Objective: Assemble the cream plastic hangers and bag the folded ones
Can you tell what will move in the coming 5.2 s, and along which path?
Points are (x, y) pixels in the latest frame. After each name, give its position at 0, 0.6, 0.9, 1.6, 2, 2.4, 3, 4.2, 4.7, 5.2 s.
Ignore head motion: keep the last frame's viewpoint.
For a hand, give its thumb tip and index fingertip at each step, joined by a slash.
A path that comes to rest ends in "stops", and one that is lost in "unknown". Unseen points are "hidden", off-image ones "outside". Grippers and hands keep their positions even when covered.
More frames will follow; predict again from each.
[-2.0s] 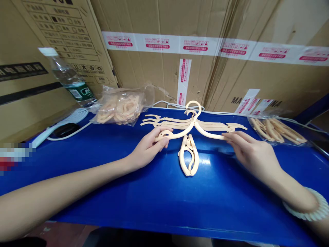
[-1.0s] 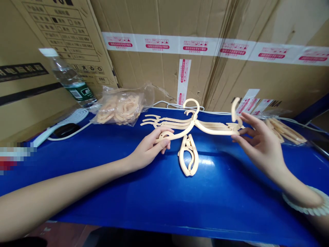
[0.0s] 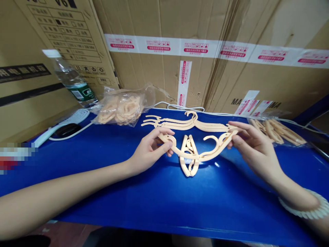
cream plastic folding hanger: (189, 156) (189, 156) (189, 156) (189, 156) (189, 156) (189, 156) (188, 152) (186, 149) stops
cream plastic folding hanger: (197, 154) (188, 160) (191, 162) (196, 158) (197, 157) (196, 162) (209, 156) (205, 152) stops
left hand: (174, 143)/(173, 135) (177, 147)/(166, 141) (179, 155)/(176, 151) (182, 168)/(192, 154) (181, 166)/(192, 153) (178, 167)/(196, 151) (182, 181)/(195, 172) (181, 179)/(192, 168) stops
right hand: (232, 136)/(228, 124) (210, 165)/(197, 159) (209, 169)/(195, 158) (212, 175)/(199, 156) (213, 172)/(202, 156) (214, 178)/(199, 159) (214, 171)/(204, 147) (214, 169)/(203, 149) (212, 168)/(202, 149) (213, 166)/(202, 148)

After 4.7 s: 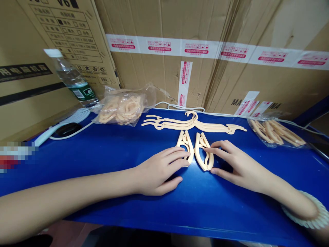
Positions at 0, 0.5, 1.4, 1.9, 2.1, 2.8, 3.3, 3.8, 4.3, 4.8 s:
cream plastic folding hanger: (194, 126) (194, 126) (194, 126) (194, 126) (194, 126) (194, 126) (194, 126) (197, 128) (200, 120) (206, 113)
left hand: (181, 179)/(191, 168) (181, 178)/(191, 168) (172, 152)/(173, 151) (173, 155)/(178, 156) (174, 156)/(179, 158) (169, 146)/(170, 149) (170, 144)/(171, 147) (164, 145)/(167, 151) (169, 138)/(170, 141) (164, 131)/(160, 123)
right hand: (212, 168)/(202, 149) (213, 166)/(202, 148) (216, 163)/(204, 155) (213, 167)/(205, 156) (213, 166)/(205, 156) (220, 150)/(215, 141) (222, 144)/(220, 129) (225, 140)/(222, 139) (230, 136)/(232, 136) (235, 133)/(232, 127)

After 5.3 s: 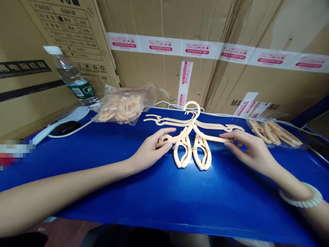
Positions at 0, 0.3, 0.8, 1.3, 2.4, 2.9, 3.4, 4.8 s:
cream plastic folding hanger: (192, 126) (192, 126) (193, 125) (192, 124) (194, 161) (195, 155) (197, 156) (223, 152)
left hand: (173, 144)/(175, 131) (172, 140)/(174, 135) (171, 139)/(173, 135) (172, 140)/(174, 137) (178, 145)/(171, 138) (179, 154)/(181, 151) (180, 166)/(195, 153) (180, 181)/(197, 160)
right hand: (226, 142)/(221, 139) (226, 143)/(219, 139) (231, 141)/(223, 137) (229, 139)/(225, 127) (216, 153)/(218, 151) (211, 169)/(199, 153) (211, 173)/(199, 153) (227, 169)/(216, 149)

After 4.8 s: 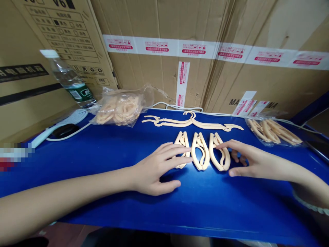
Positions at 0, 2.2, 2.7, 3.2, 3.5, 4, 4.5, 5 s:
cream plastic folding hanger: (181, 150) (166, 145) (166, 145) (166, 145) (169, 145) stops
cream plastic folding hanger: (200, 151) (187, 148) stops
cream plastic folding hanger: (220, 152) (205, 147) stops
left hand: (178, 182)/(195, 161) (148, 228)/outside (149, 225)/(170, 245) (162, 188)/(187, 200) (172, 163)/(183, 145) (170, 153)/(176, 137) (165, 139)/(166, 137) (165, 140)/(166, 138)
right hand: (225, 169)/(215, 149) (211, 164)/(204, 146) (211, 164)/(204, 146) (211, 164)/(205, 147) (212, 164)/(205, 148) stops

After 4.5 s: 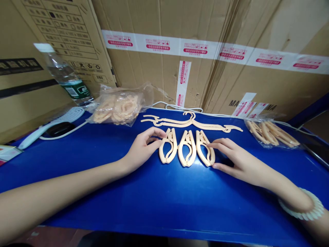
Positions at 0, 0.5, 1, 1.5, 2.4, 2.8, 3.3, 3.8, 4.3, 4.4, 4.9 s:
cream plastic folding hanger: (192, 123) (192, 123) (192, 123) (192, 123) (205, 115) (211, 111) (196, 131) (190, 129) (189, 127) (189, 126) (193, 151)
left hand: (165, 139)/(165, 137) (165, 141)/(166, 138) (166, 141)/(165, 140) (166, 142)/(166, 141) (165, 141)/(166, 137) (162, 136)/(156, 119) (167, 144)/(167, 123) (167, 143)/(171, 137) (167, 141)/(171, 137) (167, 141)/(171, 137) (172, 143)/(168, 134)
right hand: (213, 164)/(206, 147) (214, 164)/(206, 147) (217, 153)/(211, 139) (219, 143)/(217, 128) (229, 135)/(231, 135) (235, 135)/(232, 130) (227, 143)/(222, 140) (227, 141)/(222, 138) (231, 141)/(222, 132) (229, 141)/(224, 128) (228, 138)/(223, 131)

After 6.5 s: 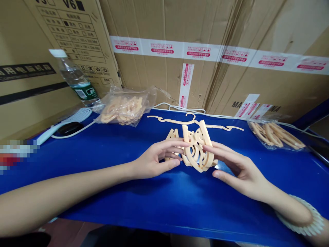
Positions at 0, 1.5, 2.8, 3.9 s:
cream plastic folding hanger: (198, 148) (219, 147) stops
left hand: (180, 161)/(191, 146) (181, 175)/(191, 156) (169, 145)/(171, 135) (168, 144)/(171, 135)
right hand: (212, 173)/(204, 147) (218, 163)/(213, 139) (222, 148)/(218, 138) (214, 127)/(207, 120)

